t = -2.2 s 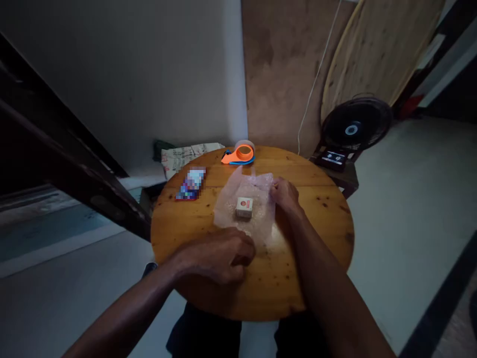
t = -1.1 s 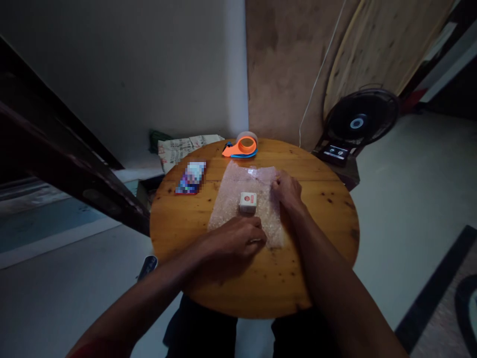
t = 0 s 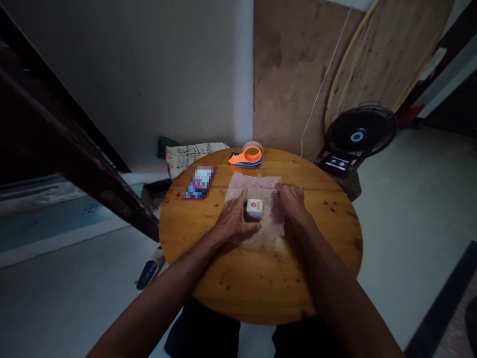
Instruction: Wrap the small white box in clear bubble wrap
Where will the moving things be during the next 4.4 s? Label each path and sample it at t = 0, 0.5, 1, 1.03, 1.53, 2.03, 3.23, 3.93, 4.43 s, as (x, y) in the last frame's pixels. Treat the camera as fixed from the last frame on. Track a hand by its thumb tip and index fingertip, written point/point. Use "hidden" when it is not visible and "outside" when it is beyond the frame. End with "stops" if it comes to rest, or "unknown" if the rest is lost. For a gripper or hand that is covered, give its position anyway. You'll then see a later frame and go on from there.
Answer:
small white box: (254, 209) (254, 209) (256, 209) (256, 209) (280, 218) (320, 227) (322, 224) stops
left hand: (258, 226)/(247, 189) (260, 228)/(249, 192) (259, 226)/(249, 192) (259, 226)/(249, 192) (259, 232)/(253, 200) (260, 234)/(256, 207) (257, 217)/(255, 204) (254, 217)/(250, 199) (252, 226)/(249, 197)
right hand: (277, 193)/(276, 192) (270, 202)/(268, 199) (265, 220)/(262, 198) (263, 221)/(261, 198) (282, 224)/(285, 212) (305, 222)/(305, 206) (269, 196)/(268, 194) (272, 203)/(268, 202) (272, 202)/(272, 202)

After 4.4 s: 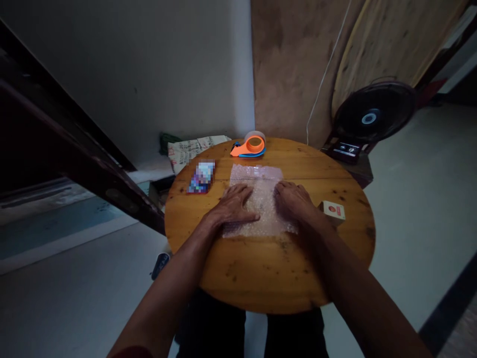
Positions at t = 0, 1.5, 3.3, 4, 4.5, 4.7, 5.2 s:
small white box: (332, 213) (332, 213) (249, 208) (269, 199) (259, 203) stops
left hand: (258, 218)/(254, 189) (263, 233)/(269, 208) (268, 233)/(273, 221) (246, 207)/(248, 205) stops
right hand: (278, 193)/(277, 193) (286, 195)/(281, 194) (252, 218)/(238, 200) (267, 208)/(264, 197) (262, 211)/(261, 201) (264, 213)/(258, 198) (266, 211)/(261, 200)

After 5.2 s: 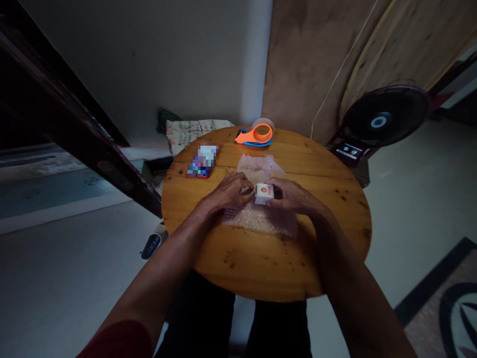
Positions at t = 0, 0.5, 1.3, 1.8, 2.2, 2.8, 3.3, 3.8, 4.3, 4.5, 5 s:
small white box: (264, 194) (264, 193) (266, 193) (268, 194) (268, 194) (271, 195) (272, 196) stops
clear bubble wrap sheet: (260, 197) (260, 196) (260, 197) (268, 199) (265, 195) (270, 191) (271, 185) (267, 187) (267, 192) stops
left hand: (253, 194)/(253, 193) (253, 194)/(254, 193) (251, 194)/(254, 192) (251, 233)/(251, 227) (254, 226)/(252, 230) (254, 217)/(258, 218) (257, 182)/(256, 183) (262, 186)/(260, 181) (264, 193)/(259, 191) stops
right hand: (270, 202)/(265, 191) (269, 203)/(265, 191) (271, 205)/(263, 187) (271, 205)/(264, 187) (269, 201)/(267, 190) (267, 202)/(265, 189) (284, 181)/(276, 176) (275, 186)/(278, 189) (276, 194)/(278, 195) (277, 193)/(276, 191) (272, 192)/(272, 191)

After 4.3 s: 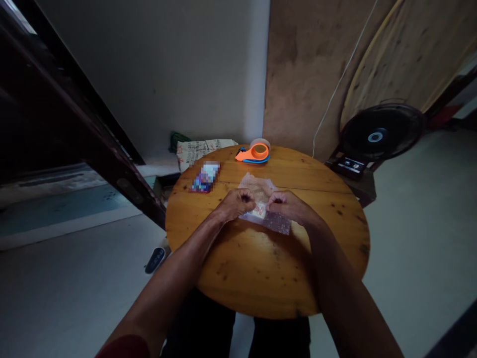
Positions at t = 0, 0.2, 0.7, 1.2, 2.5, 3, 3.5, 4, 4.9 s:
left hand: (256, 206)/(253, 205) (258, 206)/(253, 204) (257, 205)/(253, 203) (257, 205)/(252, 203) (237, 203)/(241, 203) (237, 202)/(234, 196) (235, 208)/(229, 207) (253, 203)/(249, 206) (255, 213)/(260, 214)
right hand: (268, 208)/(271, 209) (270, 207)/(269, 205) (264, 205)/(264, 205) (267, 203)/(267, 207) (258, 209)/(255, 210) (259, 209)/(256, 210) (259, 209)/(255, 210) (260, 209)/(255, 208) (267, 206)/(263, 203)

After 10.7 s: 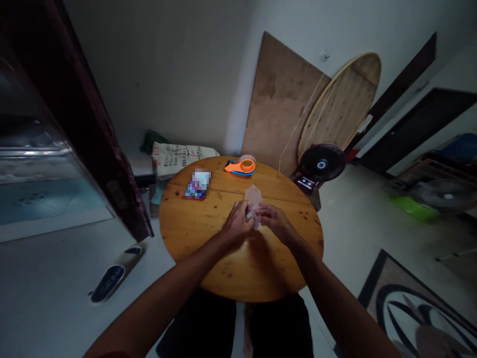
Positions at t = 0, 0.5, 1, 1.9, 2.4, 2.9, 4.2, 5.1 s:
left hand: (250, 218)/(252, 211) (253, 213)/(249, 215) (252, 214)/(250, 209) (252, 216)/(256, 206) (252, 216)/(257, 200) (252, 216)/(259, 211) stops
right hand: (257, 219)/(256, 207) (254, 219)/(250, 202) (257, 217)/(250, 201) (260, 191)/(256, 191) unknown

